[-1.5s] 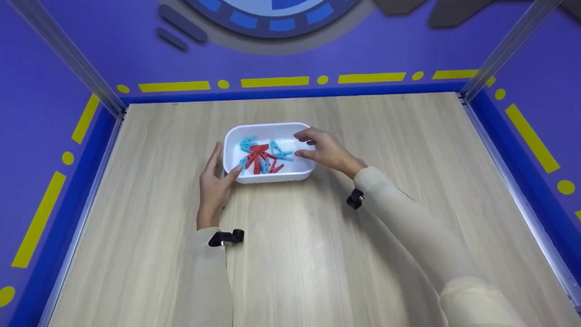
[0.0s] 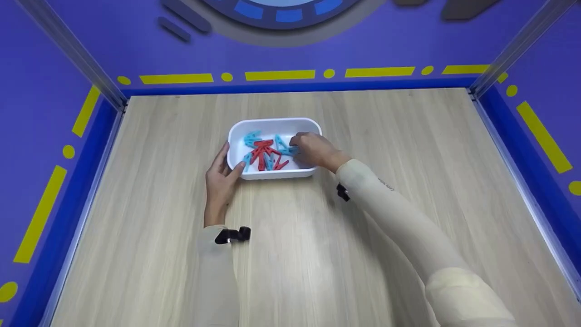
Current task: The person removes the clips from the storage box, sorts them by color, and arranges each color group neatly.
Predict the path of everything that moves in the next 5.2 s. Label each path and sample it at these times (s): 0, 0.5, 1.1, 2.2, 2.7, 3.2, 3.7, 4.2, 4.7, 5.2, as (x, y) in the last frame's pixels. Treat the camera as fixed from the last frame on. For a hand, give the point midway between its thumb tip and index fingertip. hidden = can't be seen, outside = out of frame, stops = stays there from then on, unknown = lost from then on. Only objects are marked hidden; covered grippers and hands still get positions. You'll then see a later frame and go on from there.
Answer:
light blue clothespin: (289, 152) (290, 151) (288, 144) (316, 115) (329, 110) (339, 112) (346, 117) (348, 120) stops
right hand: (297, 154) (297, 153) (298, 150) (325, 123) (336, 119) (346, 121) (353, 126) (354, 128) stops

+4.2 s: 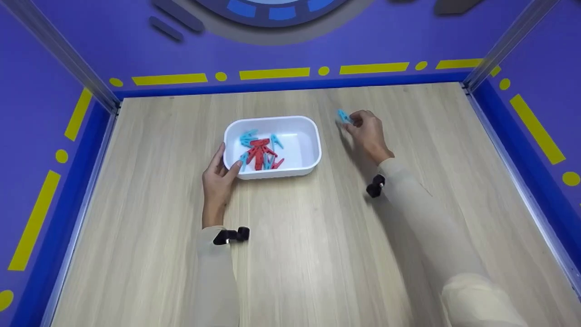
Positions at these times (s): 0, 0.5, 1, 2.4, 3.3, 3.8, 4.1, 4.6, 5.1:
right hand: (350, 125) (351, 127) (352, 128) (337, 119) (296, 140) (280, 153) (275, 159) (270, 162) (275, 162)

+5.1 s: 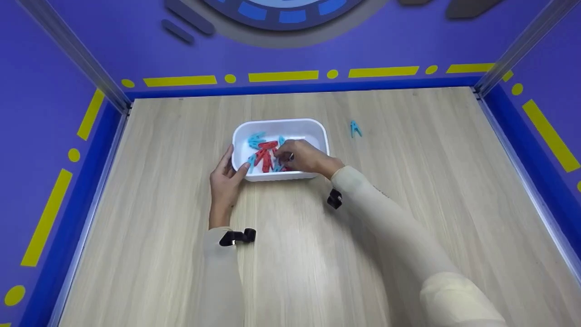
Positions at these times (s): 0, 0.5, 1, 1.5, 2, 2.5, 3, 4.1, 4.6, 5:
light blue clothespin: (277, 164) (278, 164) (277, 161) (277, 153) (286, 140) (307, 122) (333, 115) (369, 116) (372, 122) (371, 125)
right hand: (282, 164) (287, 164) (285, 164) (286, 160) (294, 146) (314, 132) (339, 124) (373, 126) (377, 131) (376, 133)

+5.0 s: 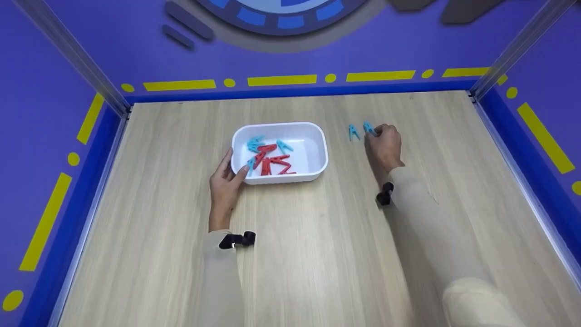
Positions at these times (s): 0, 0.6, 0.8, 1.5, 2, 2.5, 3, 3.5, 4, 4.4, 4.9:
light blue clothespin: (283, 146) (283, 146) (283, 146) (283, 146) (283, 146) (283, 146) (282, 146) (282, 147) (286, 138) (291, 132) (308, 123)
right hand: (374, 136) (373, 137) (372, 137) (350, 124) (309, 134) (291, 146) (288, 152) (289, 152) (291, 145) (296, 138) (314, 131)

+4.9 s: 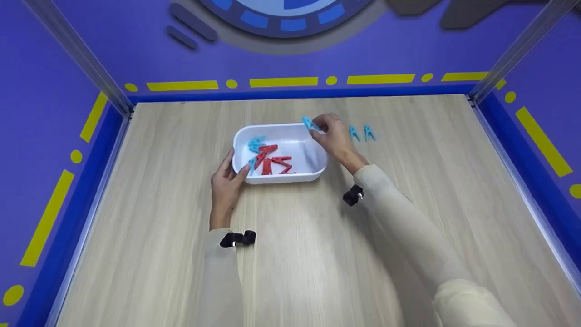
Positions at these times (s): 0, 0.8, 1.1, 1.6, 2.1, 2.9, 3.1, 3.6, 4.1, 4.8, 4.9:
light blue clothespin: (310, 124) (346, 119) (358, 120) (378, 125) (384, 129) stops
right hand: (315, 132) (351, 126) (363, 127) (382, 132) (388, 136) (388, 137) (388, 135) (360, 124) (318, 133) (274, 155) (270, 158)

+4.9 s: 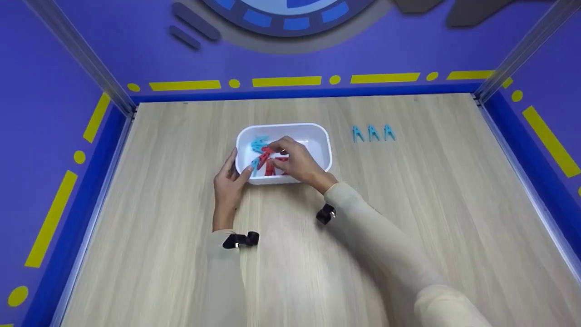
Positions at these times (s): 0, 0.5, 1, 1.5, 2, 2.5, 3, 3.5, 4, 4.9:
light blue clothespin: (255, 164) (255, 164) (255, 164) (254, 167) (256, 171) (255, 172) (255, 171) (254, 161) (276, 154) (327, 135)
right hand: (273, 158) (263, 164) (259, 163) (258, 167) (260, 169) (258, 173) (259, 174) (261, 166) (282, 158) (332, 140)

